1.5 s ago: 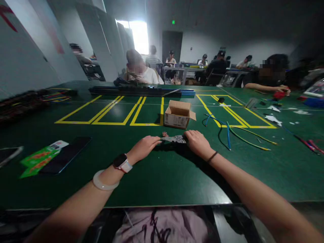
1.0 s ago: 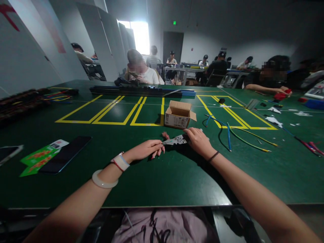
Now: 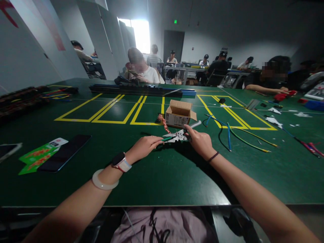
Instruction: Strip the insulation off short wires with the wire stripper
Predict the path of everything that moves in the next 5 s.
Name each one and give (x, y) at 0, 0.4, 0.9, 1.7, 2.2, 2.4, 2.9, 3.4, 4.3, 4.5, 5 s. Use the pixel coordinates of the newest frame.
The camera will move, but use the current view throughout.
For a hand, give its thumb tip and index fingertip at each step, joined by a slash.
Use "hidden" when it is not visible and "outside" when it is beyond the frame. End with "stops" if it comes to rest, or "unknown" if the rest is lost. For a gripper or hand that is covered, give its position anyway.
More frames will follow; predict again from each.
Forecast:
grey wire stripper: (181, 136) (181, 136) (181, 138) (181, 139) (182, 137) (183, 135) (186, 133) (194, 127) (179, 145) stops
short green wire with frayed copper strands: (168, 133) (169, 134) (167, 135) (164, 137) (166, 136) (167, 136) (169, 134) (163, 127) stops
left hand: (161, 142)/(165, 141) (161, 143)/(165, 142) (161, 142)/(164, 141) (161, 141)/(163, 141) (163, 140)/(165, 145) (163, 137)/(163, 144) (162, 136)/(162, 144) (159, 134)/(162, 137) (160, 134)/(162, 134) stops
right hand: (187, 134)/(185, 126) (190, 134)/(186, 128) (188, 135)/(185, 133) (187, 141)/(183, 138) (187, 138)/(185, 134) (187, 136)/(185, 132) (192, 135)/(188, 129) (188, 134)/(185, 140) (178, 150)/(174, 159) (178, 152)/(175, 160) (180, 153)/(176, 161)

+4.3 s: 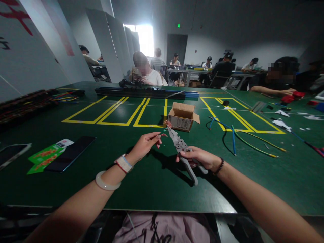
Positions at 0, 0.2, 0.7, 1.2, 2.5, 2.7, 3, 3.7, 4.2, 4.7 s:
grey wire stripper: (182, 148) (182, 148) (182, 148) (181, 147) (183, 146) (184, 144) (189, 140) (192, 130) (194, 130) (195, 130)
short green wire with frayed copper strands: (167, 128) (167, 128) (167, 128) (166, 128) (166, 127) (166, 126) (166, 128) (167, 132) (170, 135) (170, 136)
left hand: (162, 136)/(165, 136) (162, 136)/(165, 137) (162, 136)/(165, 136) (162, 137)/(165, 138) (162, 138)/(163, 133) (161, 136)/(163, 134) (161, 135)/(164, 140) (161, 135)/(165, 140) (163, 138)/(163, 144) (164, 139)/(164, 146)
right hand: (180, 153)/(177, 162) (181, 155)/(177, 163) (183, 156)/(178, 164) (181, 156)/(178, 165) (178, 156)/(187, 163) (178, 154)/(187, 158) (193, 142)/(193, 141) (203, 135)/(196, 127) (203, 134)/(197, 123) (201, 135)/(197, 124)

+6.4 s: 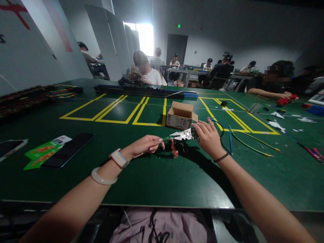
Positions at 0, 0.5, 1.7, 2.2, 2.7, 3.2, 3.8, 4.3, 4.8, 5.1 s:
grey wire stripper: (187, 134) (187, 135) (187, 135) (188, 134) (192, 132) (184, 138) (181, 141) stops
short green wire with frayed copper strands: (171, 140) (171, 139) (167, 132) (165, 128) (168, 132) (168, 135) (167, 139) stops
left hand: (163, 141)/(164, 148) (163, 141)/(164, 148) (161, 138)/(162, 142) (162, 139)/(163, 141) (163, 141)/(165, 144) (164, 145)/(165, 149) (164, 145)/(163, 151) stops
right hand: (198, 132)/(191, 125) (197, 132)/(192, 128) (199, 137)/(191, 129) (201, 134)/(194, 127) (200, 131)/(195, 122) (192, 136)/(190, 131) (187, 139)/(185, 136) (187, 140)/(181, 134) (188, 141)/(184, 134) (188, 140)/(186, 134)

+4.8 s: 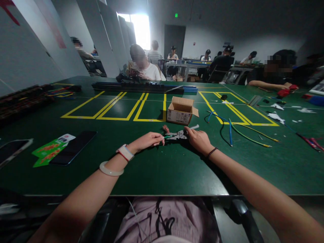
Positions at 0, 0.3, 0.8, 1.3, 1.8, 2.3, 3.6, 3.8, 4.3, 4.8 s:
right hand: (189, 135)/(185, 128) (189, 134)/(186, 129) (190, 134)/(187, 128) (192, 133)/(190, 125) (191, 134)/(189, 128) (189, 137)/(187, 134) (190, 138)/(185, 133) (189, 139)/(185, 134) (190, 137)/(185, 132) (190, 139)/(189, 135)

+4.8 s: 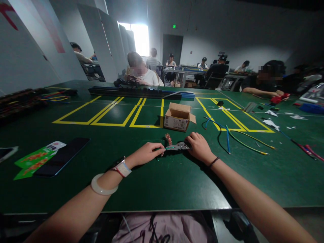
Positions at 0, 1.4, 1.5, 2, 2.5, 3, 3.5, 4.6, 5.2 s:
grey wire stripper: (182, 146) (182, 145) (182, 143) (185, 140) (198, 134) (190, 141) (189, 138) (185, 139) (184, 138)
short green wire with frayed copper strands: (169, 144) (168, 144) (167, 142) (167, 141) (166, 137) (164, 131) (162, 127) (163, 129) (163, 130)
left hand: (165, 150)/(164, 156) (166, 150)/(165, 158) (166, 148)/(165, 156) (163, 143)/(163, 151) (160, 139)/(162, 144) (157, 137)/(161, 140) (160, 140)/(161, 138) stops
right hand: (188, 146)/(186, 142) (189, 142)/(185, 138) (189, 142)/(186, 139) (193, 140)/(187, 133) (192, 141)/(185, 140) (187, 150)/(181, 151) (192, 142)/(188, 137) stops

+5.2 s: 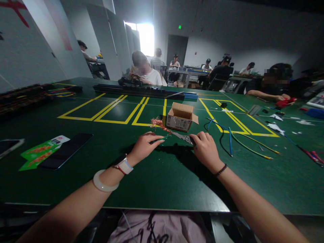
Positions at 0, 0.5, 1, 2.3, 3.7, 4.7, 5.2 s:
grey wire stripper: (186, 138) (187, 138) (189, 139) (191, 140) (205, 127) (192, 133) (190, 133)
short green wire with frayed copper strands: (165, 129) (165, 130) (167, 132) (169, 136) (166, 132) (168, 130) (165, 131)
left hand: (163, 141)/(166, 138) (163, 142)/(166, 139) (162, 142)/(165, 139) (161, 144)/(165, 142) (159, 133)/(162, 140) (161, 139)/(164, 139) (159, 133)/(162, 137)
right hand: (196, 143)/(190, 137) (196, 143)/(190, 138) (197, 142)/(194, 140) (198, 143)/(196, 142) (200, 129)/(198, 132) (192, 140)/(197, 146) (192, 140)/(199, 147)

